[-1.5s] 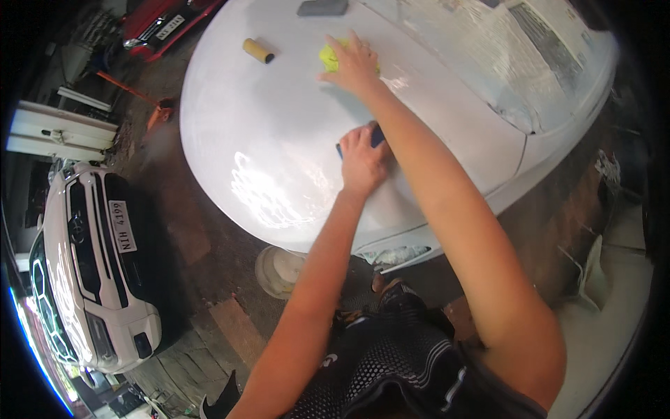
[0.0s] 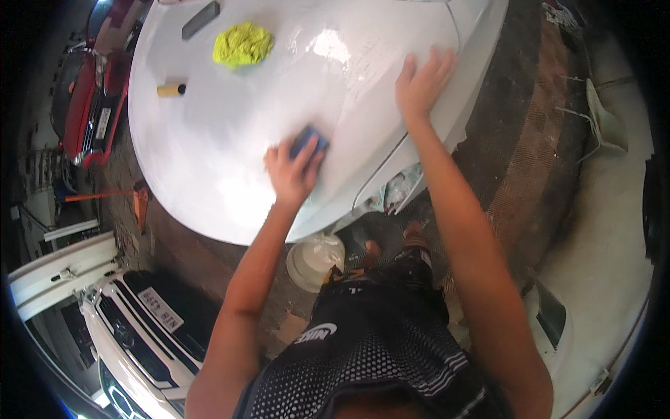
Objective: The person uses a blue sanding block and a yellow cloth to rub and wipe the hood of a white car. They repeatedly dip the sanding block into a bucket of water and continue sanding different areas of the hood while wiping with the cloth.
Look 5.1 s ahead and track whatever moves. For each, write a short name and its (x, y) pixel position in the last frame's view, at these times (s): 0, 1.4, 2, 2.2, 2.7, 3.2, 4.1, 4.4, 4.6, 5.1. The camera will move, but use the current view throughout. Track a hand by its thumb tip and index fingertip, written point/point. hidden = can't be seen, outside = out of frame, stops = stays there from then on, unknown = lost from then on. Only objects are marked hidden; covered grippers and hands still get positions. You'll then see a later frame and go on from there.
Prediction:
blue sanding block: (306, 147) (284, 190) (213, 134) (279, 169) (264, 165) (287, 187) (230, 169) (296, 166) (209, 206) (244, 202)
left hand: (324, 141)/(322, 125) (298, 184)/(295, 169) (232, 136)/(229, 122) (273, 170)/(272, 156) (265, 170)/(257, 158) (270, 185)/(261, 170) (247, 169)/(241, 158) (294, 163)/(285, 150) (222, 192)/(213, 193) (253, 196)/(244, 194)
right hand: (407, 60)/(431, 49) (416, 57)/(435, 46) (413, 53)/(432, 41) (422, 54)/(441, 45) (419, 51)/(442, 42) (426, 49)/(450, 41) (423, 51)/(441, 38) (389, 65)/(386, 46) (375, 80)/(367, 66) (375, 102)/(365, 95)

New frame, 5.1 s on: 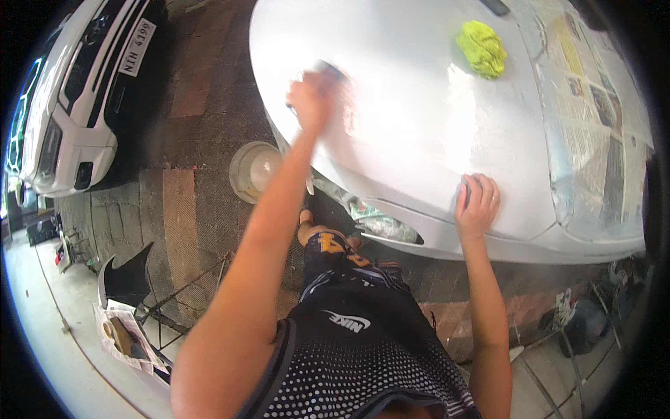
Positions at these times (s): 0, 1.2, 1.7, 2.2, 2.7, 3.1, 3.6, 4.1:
blue sanding block: (319, 81) (327, 52) (393, 121) (335, 48) (327, 16) (299, 29) (367, 87) (388, 113)
left hand: (330, 89)/(329, 79) (341, 54)/(337, 51) (385, 108)/(391, 98) (357, 75)/(361, 68) (364, 41)/(359, 35) (321, 40)/(313, 33) (364, 85)/(367, 76) (381, 87)/(389, 80)
right hand: (465, 187)/(470, 177) (299, 365)/(286, 374) (528, 208)/(542, 218) (535, 211)/(546, 222) stops

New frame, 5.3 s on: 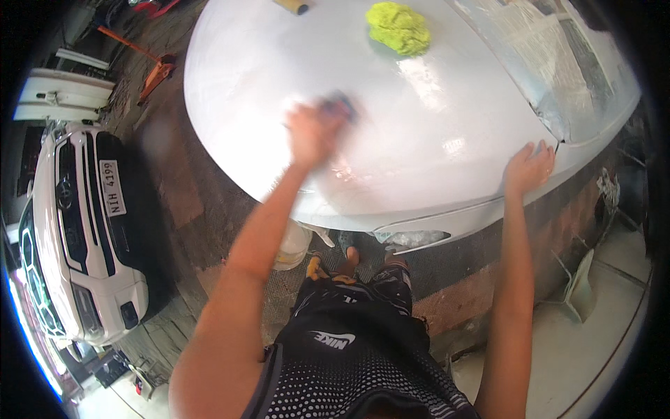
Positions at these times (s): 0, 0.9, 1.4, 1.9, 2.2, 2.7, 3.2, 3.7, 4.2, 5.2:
blue sanding block: (330, 111) (224, 122) (303, 127) (336, 133) (346, 152) (270, 136) (257, 95) (377, 128) (290, 112) (278, 132)
left hand: (335, 123)/(340, 114) (251, 115)/(246, 111) (290, 120)/(288, 112) (320, 118)/(320, 105) (329, 136)/(331, 124) (285, 147)/(285, 134) (278, 93)/(273, 84) (366, 122)/(370, 109) (297, 108)/(282, 106) (286, 126)/(276, 121)
right hand: (528, 141)/(541, 139) (528, 135)/(540, 132) (527, 135)/(540, 133) (528, 140)/(541, 137) (526, 137)/(538, 133) (529, 137)/(541, 134) (522, 132)/(535, 129) (519, 140)/(535, 137) (510, 133)/(525, 130) (498, 125)/(516, 120)

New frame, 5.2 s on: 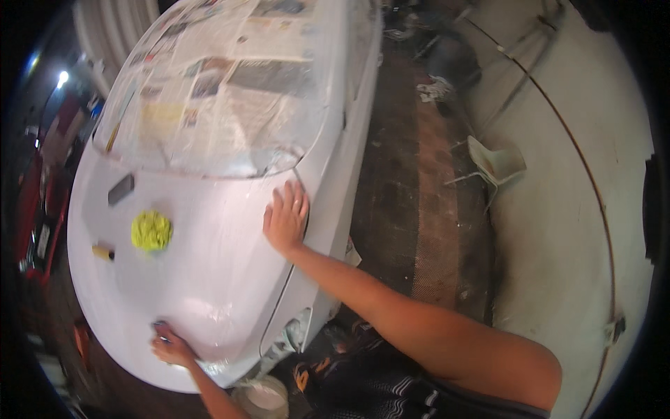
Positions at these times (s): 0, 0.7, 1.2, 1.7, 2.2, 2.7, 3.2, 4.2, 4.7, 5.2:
blue sanding block: (163, 334) (202, 324) (136, 332) (151, 297) (211, 314) (147, 349) (161, 295) (143, 331) (223, 383) outside
left hand: (164, 327)/(157, 328) (195, 319)/(185, 317) (147, 313)/(143, 316) (156, 287)/(153, 288) (186, 315)/(179, 312) (157, 327)/(152, 329) (161, 293)/(158, 294) (152, 315)/(148, 317) (232, 375)/(208, 378) outside
right hand: (265, 207)/(273, 188) (294, 183)/(303, 166) (291, 186)/(299, 169) (289, 193)/(297, 175) (290, 190)/(298, 172) (285, 189)/(293, 171) (287, 194)/(293, 174) (289, 191)/(296, 173) (252, 332)/(249, 323) outside/(218, 418)

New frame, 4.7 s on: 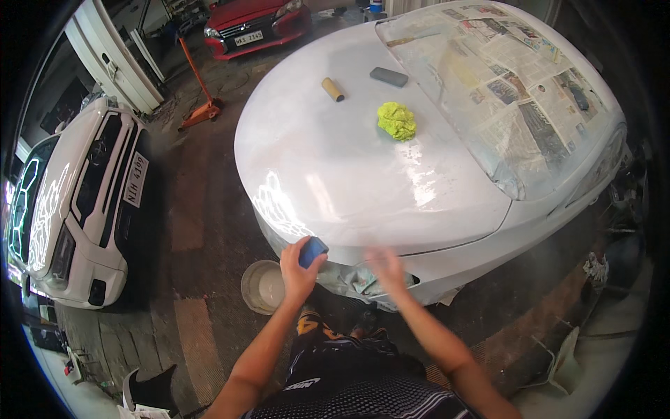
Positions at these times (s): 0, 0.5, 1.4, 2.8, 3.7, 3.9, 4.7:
blue sanding block: (312, 251) (244, 276) (287, 289) (329, 203) (331, 227) (279, 216) (261, 179)
left hand: (325, 255)/(309, 236) (246, 286)/(228, 253) (282, 294)/(279, 288) (336, 215)/(336, 200) (327, 233)/(325, 221) (294, 225)/(290, 215) (272, 192)/(272, 181)
right hand: (375, 251)/(377, 245) (254, 271)/(257, 264) (289, 285)/(294, 288) (377, 226)/(374, 210) (400, 231)/(390, 210) (386, 228)/(373, 207) (375, 228)/(360, 211)

